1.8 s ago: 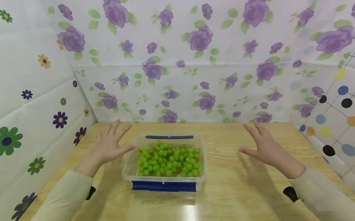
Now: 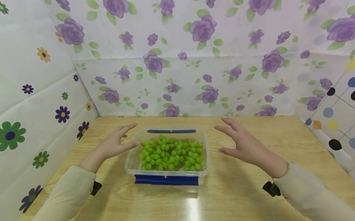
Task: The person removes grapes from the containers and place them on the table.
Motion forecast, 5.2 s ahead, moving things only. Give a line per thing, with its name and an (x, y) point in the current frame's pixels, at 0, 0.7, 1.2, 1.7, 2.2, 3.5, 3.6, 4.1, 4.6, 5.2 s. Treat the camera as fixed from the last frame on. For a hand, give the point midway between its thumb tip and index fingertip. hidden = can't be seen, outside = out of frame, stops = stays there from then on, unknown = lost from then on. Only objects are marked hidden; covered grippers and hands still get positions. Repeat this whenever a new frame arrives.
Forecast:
left hand: (137, 132) (137, 134) (137, 135) (137, 134) (136, 135) (135, 140) stops
right hand: (214, 137) (203, 145) (197, 150) (193, 153) (190, 154) (188, 159) (189, 160) stops

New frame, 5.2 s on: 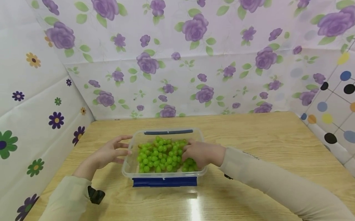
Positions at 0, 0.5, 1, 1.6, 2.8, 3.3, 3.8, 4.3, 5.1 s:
bunch of green grapes: (189, 163) (188, 163) (187, 163) (187, 163) (185, 162) (184, 161) (183, 160) stops

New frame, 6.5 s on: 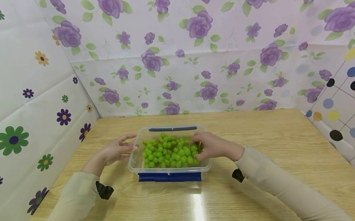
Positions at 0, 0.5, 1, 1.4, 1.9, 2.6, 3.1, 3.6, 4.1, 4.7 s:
bunch of green grapes: (186, 155) (185, 153) (185, 152) (185, 150) (186, 148) (188, 143) (190, 138) (191, 135) (193, 132) (198, 128)
right hand: (191, 150) (190, 149) (190, 148) (190, 147) (191, 144) (193, 139) (195, 135) (195, 132) (197, 129) (202, 127)

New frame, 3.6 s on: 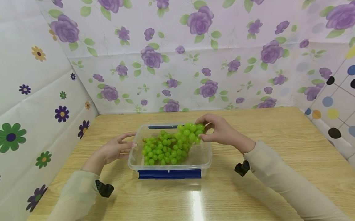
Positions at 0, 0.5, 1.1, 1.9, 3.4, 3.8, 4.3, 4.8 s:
bunch of green grapes: (191, 133) (193, 129) (198, 126) (206, 122) (217, 119) (217, 120) (218, 122) (221, 124)
right hand: (195, 129) (197, 127) (202, 125) (211, 120) (220, 118) (221, 118) (222, 121) (223, 123)

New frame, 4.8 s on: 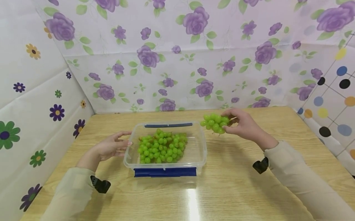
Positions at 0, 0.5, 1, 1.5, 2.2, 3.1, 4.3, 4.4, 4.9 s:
bunch of green grapes: (216, 123) (217, 125) (219, 125) (220, 127) (220, 128) (218, 130) stops
right hand: (218, 122) (219, 123) (221, 124) (222, 125) (222, 127) (220, 129) (218, 128) stops

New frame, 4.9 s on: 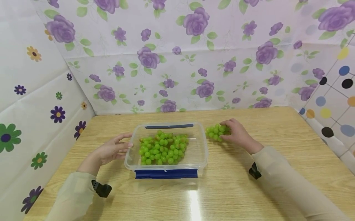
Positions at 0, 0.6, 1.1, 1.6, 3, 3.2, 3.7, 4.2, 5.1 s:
right hand: (217, 130) (217, 130) (217, 132) (216, 133) (214, 130) (212, 130) (208, 129) (203, 130) (193, 134)

